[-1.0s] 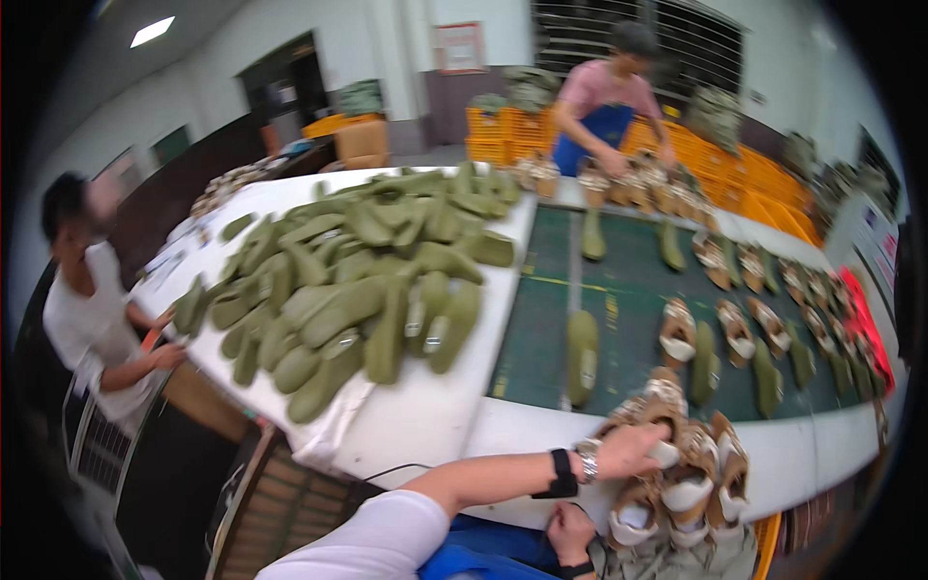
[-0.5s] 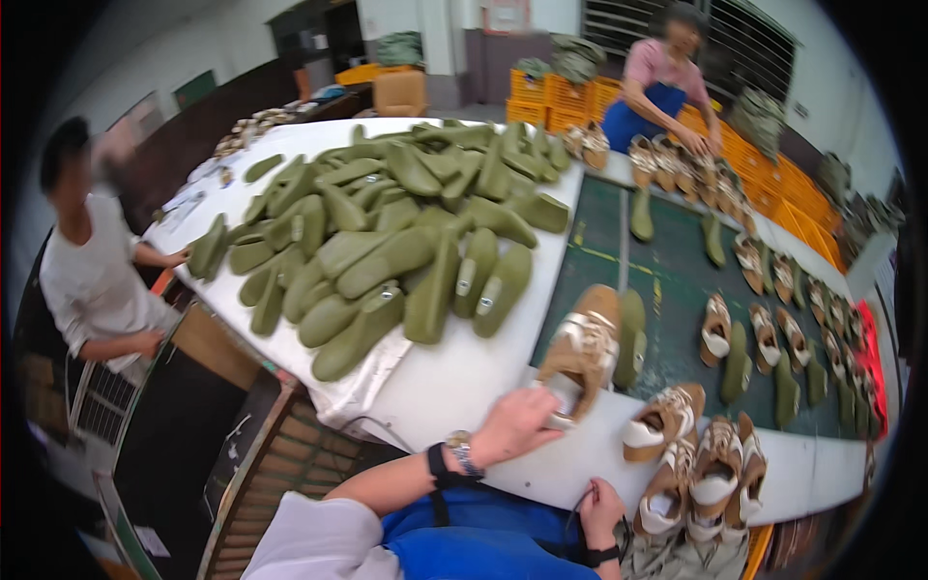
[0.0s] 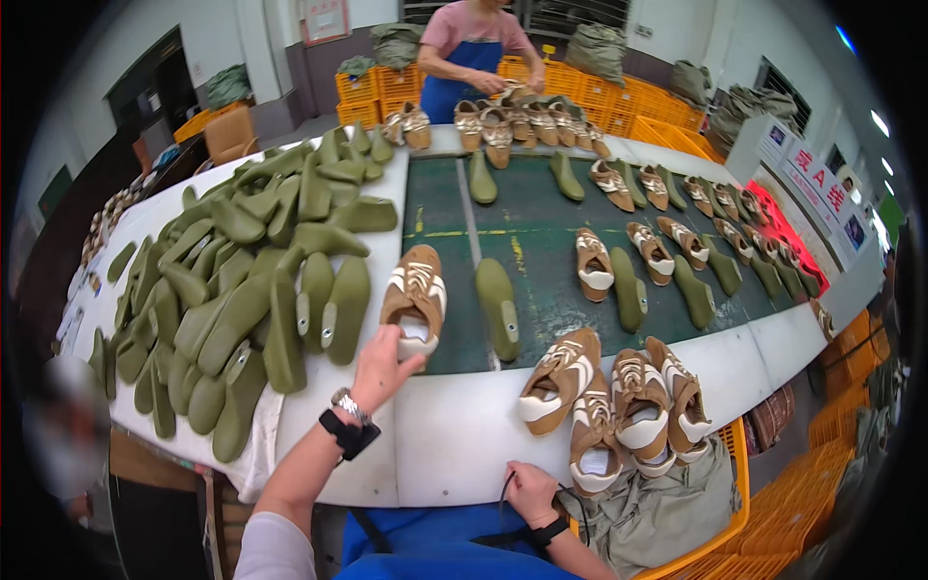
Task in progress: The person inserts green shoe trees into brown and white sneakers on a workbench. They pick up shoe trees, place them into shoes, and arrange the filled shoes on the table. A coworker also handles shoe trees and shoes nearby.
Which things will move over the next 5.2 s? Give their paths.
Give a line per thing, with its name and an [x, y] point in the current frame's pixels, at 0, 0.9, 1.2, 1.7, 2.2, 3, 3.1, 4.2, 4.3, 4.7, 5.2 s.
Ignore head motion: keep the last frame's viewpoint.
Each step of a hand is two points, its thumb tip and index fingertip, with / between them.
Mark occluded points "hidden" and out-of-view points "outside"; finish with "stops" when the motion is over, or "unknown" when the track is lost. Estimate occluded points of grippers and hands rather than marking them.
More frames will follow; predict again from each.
brown and white sneaker: [415, 300] [465, 253] stops
green shoe tree: [345, 307] [345, 307] [359, 327] [371, 391] [383, 376] [404, 373] stops
green shoe tree: [315, 297] [315, 297] [315, 297] [315, 301] [331, 324] [354, 399] stops
green shoe tree: [283, 329] [283, 329] [283, 329] [283, 329] [283, 329] [315, 370] stops
green shoe tree: [239, 403] [239, 403] [239, 403] [239, 403] [239, 403] [239, 403] [239, 403] [255, 424] [255, 426] [229, 396] [256, 406]
left hand: [420, 359]/[401, 339] [346, 306]/[331, 278] [362, 342]/[345, 307] [326, 320]/[305, 292] [344, 363]/[326, 358] [319, 427]/[318, 394] [325, 434]/[324, 403] [296, 439]/[276, 395] [309, 432]/[296, 386] [258, 405]/[218, 363] [243, 439]/[233, 440]
right hand: [513, 473]/[509, 468] [505, 478]/[502, 474] [519, 470]/[516, 463] [402, 441]/[397, 399] [386, 415]/[397, 375] [396, 414]/[411, 371] stops

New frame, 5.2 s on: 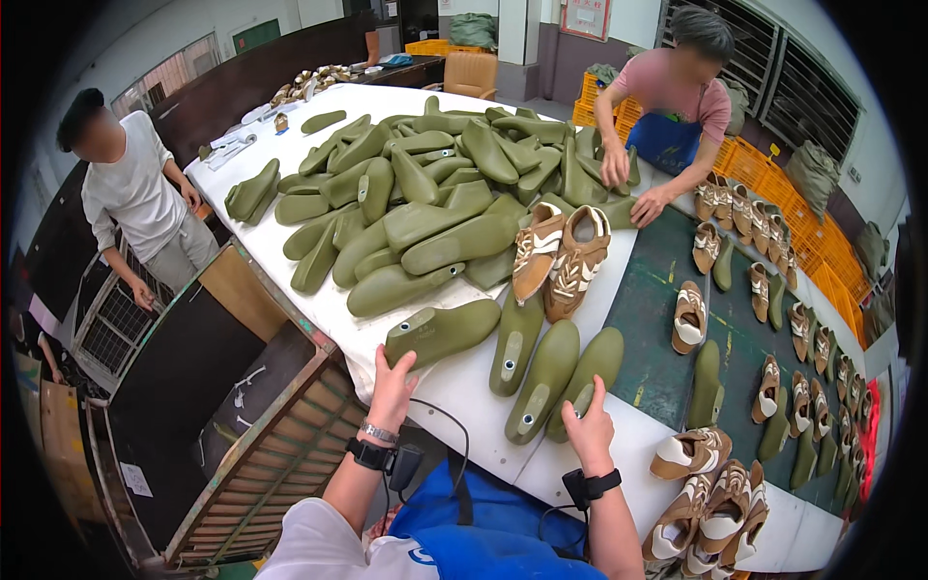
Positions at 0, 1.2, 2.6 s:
green shoe tree: [442, 331] hidden [502, 344]
pair of brown and white sneakers: [560, 257] [560, 245] [644, 450]
left hand: [412, 352]/[386, 344] [579, 239]/[574, 189] [617, 448]/[653, 423]
right hand: [566, 406]/[598, 378] [536, 400]/[566, 372] [630, 480]/[661, 459]

